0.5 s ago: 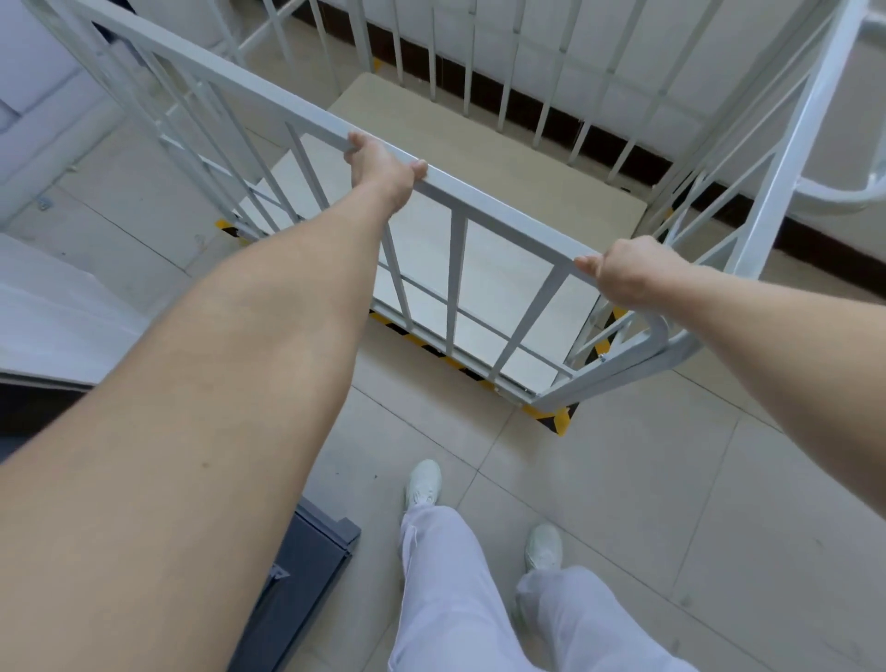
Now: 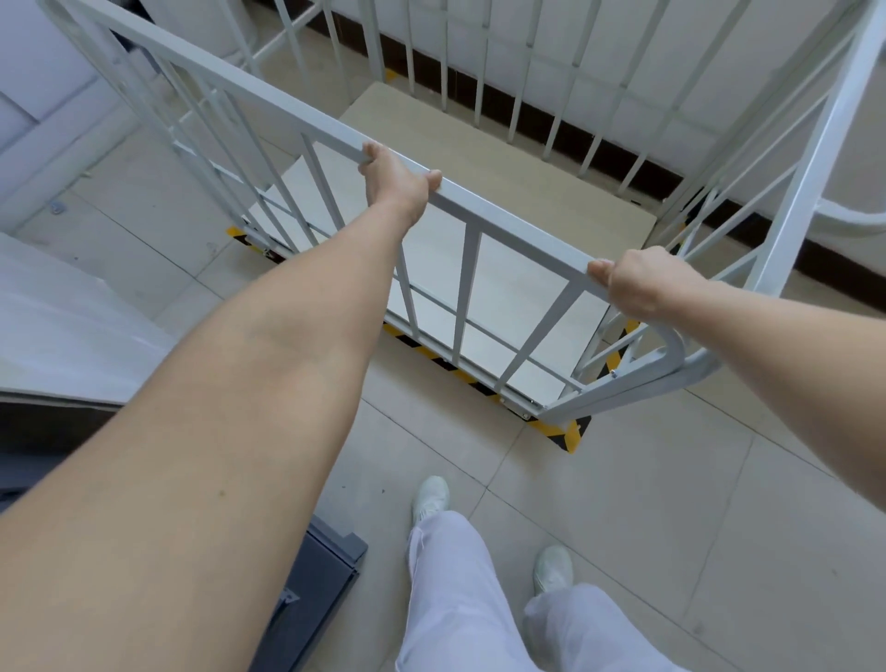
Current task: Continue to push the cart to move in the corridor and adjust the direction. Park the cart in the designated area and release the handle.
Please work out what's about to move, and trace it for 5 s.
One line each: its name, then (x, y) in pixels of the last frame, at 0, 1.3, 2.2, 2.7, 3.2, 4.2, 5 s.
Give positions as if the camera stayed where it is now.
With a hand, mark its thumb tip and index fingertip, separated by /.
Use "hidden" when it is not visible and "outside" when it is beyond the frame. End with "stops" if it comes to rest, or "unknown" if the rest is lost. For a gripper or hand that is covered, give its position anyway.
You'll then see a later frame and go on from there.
white metal cage cart: (475, 219) (478, 227) (488, 198) (525, 169) (525, 169) (544, 171) (526, 179)
left hand: (435, 171)/(363, 142) (513, 209)/(463, 182) (663, 249)/(618, 207) (875, 191)/(771, 157) outside (874, 143)/(814, 151) (830, 130)/(804, 136)
right hand: (593, 259)/(616, 279) (605, 286)/(631, 284) (678, 278)/(680, 256) outside/(834, 187) outside outside (846, 85)/(821, 73)

